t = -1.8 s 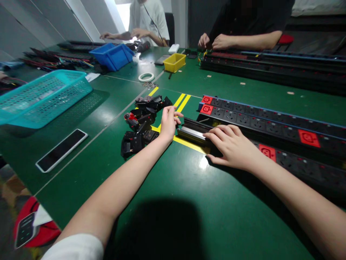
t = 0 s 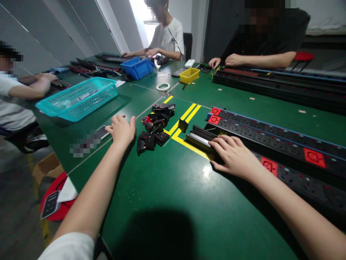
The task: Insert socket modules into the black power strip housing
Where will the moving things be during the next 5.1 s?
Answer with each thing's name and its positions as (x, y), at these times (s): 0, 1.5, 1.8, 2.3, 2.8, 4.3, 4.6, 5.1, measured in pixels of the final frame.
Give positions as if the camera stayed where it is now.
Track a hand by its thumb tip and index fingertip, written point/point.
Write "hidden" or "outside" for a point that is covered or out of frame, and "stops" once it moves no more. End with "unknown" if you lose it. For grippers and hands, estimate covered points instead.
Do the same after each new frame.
left hand: (136, 116)/(129, 116) (186, 129)/(179, 118) (188, 129)/(180, 119) (189, 130)/(180, 119) (188, 122)/(180, 116) (187, 121)/(188, 120) (185, 122)/(188, 120) (183, 121)/(187, 121)

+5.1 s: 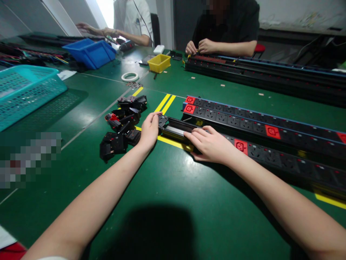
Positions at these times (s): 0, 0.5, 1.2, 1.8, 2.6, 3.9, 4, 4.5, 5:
black socket module: (162, 121) (162, 122) (164, 123) (166, 124) (170, 124) (193, 132) (191, 131) hidden hidden
row of black and red sockets: (241, 147) (241, 147) (241, 147) (241, 147) (241, 147) (241, 147) (241, 147) (244, 147) (255, 151)
left hand: (156, 114)/(162, 114) (157, 114)/(162, 112) (160, 116)/(167, 117) (164, 119)/(166, 114) (171, 123)/(165, 123) (162, 115)/(168, 120) (157, 111)/(164, 119) (153, 113)/(162, 119) (157, 113)/(163, 120)
right hand: (192, 150)/(184, 134) (192, 150)/(184, 134) (191, 152)/(184, 135) (193, 144)/(193, 124) (193, 144)/(193, 125) (191, 149)/(186, 127) (190, 149)/(185, 126) (192, 154)/(179, 130) (190, 151)/(183, 131)

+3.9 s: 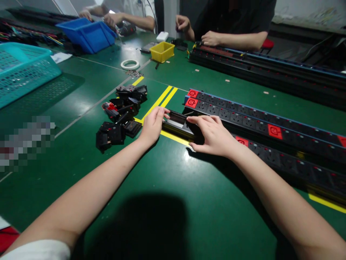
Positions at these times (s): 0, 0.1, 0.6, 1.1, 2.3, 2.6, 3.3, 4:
black socket module: hidden hidden hidden hidden hidden (153, 107) (152, 100) (152, 100)
row of black and red sockets: (242, 142) (242, 142) (245, 145) (256, 150) stops
left hand: (163, 108)/(168, 114) (157, 104)/(164, 112) (153, 105)/(162, 113) (157, 106)/(163, 113) (148, 88)/(140, 89) (157, 100)/(157, 98) (162, 113)/(160, 105) (160, 113)/(160, 105)
right hand: (190, 145)/(187, 122) (190, 144)/(185, 121) (191, 150)/(180, 125) (189, 147)/(183, 126) (189, 146)/(183, 128) (188, 147)/(182, 128) (189, 153)/(181, 131) (189, 152)/(182, 131)

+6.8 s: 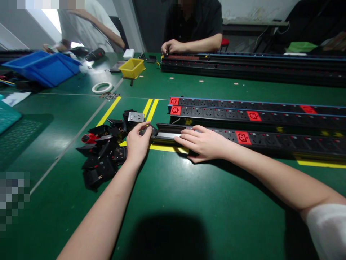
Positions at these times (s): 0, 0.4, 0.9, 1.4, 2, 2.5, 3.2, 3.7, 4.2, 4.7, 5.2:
black socket module: (150, 131) (149, 131) (149, 131) (151, 130) (152, 131) (153, 130) (153, 130) (160, 131) (169, 131) (179, 132) (180, 132)
left hand: (151, 127)/(149, 123) (147, 124)/(145, 121) (146, 123)/(147, 120) (147, 124)/(148, 121) (148, 125)/(152, 122) (154, 126)/(152, 122) (154, 127)/(151, 120) (160, 129)/(158, 123) (162, 132)/(163, 131) (178, 143)/(173, 127) (177, 143)/(175, 128)
right hand: (187, 157)/(175, 140) (187, 157)/(175, 140) (187, 156)/(175, 139) (187, 156)/(175, 140) (186, 155)/(175, 138) (187, 144)/(183, 124) stops

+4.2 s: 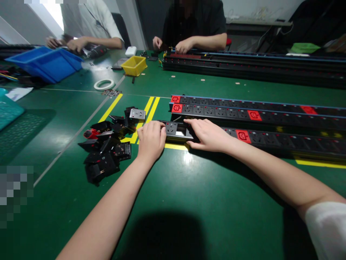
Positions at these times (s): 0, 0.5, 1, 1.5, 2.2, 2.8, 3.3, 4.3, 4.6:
black socket module: (170, 129) (180, 130) (181, 130) (182, 130) (183, 130) hidden hidden hidden hidden
row of black and red sockets: (243, 136) (243, 136) (243, 136) (243, 136) (244, 136) (258, 138) (264, 139) (271, 139) (271, 139)
left hand: (164, 129)/(164, 128) (179, 140)/(174, 124) (178, 140)/(176, 126) (173, 132)/(163, 116) (142, 116)/(145, 119) (144, 118)/(146, 120) (143, 121)/(140, 119) (139, 120)/(135, 113) (138, 120)/(134, 112)
right hand: (188, 142)/(184, 122) (187, 142)/(183, 122) (187, 142)/(183, 122) (188, 148)/(176, 127) (190, 155)/(172, 135) (186, 154)/(181, 137) (186, 150)/(183, 137) (187, 149)/(183, 134) (187, 149)/(183, 134)

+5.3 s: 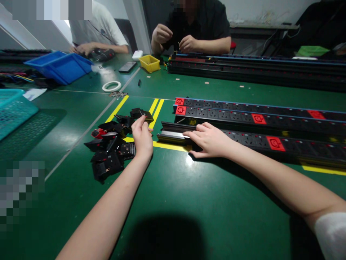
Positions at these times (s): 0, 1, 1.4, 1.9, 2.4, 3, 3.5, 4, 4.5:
black socket module: (146, 117) (154, 121) (153, 124) (152, 124) (150, 125) (152, 127) (154, 126) (154, 127) (159, 129)
left hand: (146, 121)/(146, 116) (158, 125)/(148, 115) (156, 124)/(148, 120) (147, 121)/(142, 119) (141, 116)/(147, 119) (152, 121)/(149, 118) (153, 119)/(153, 116) (153, 121)/(153, 117) (156, 122)/(159, 120)

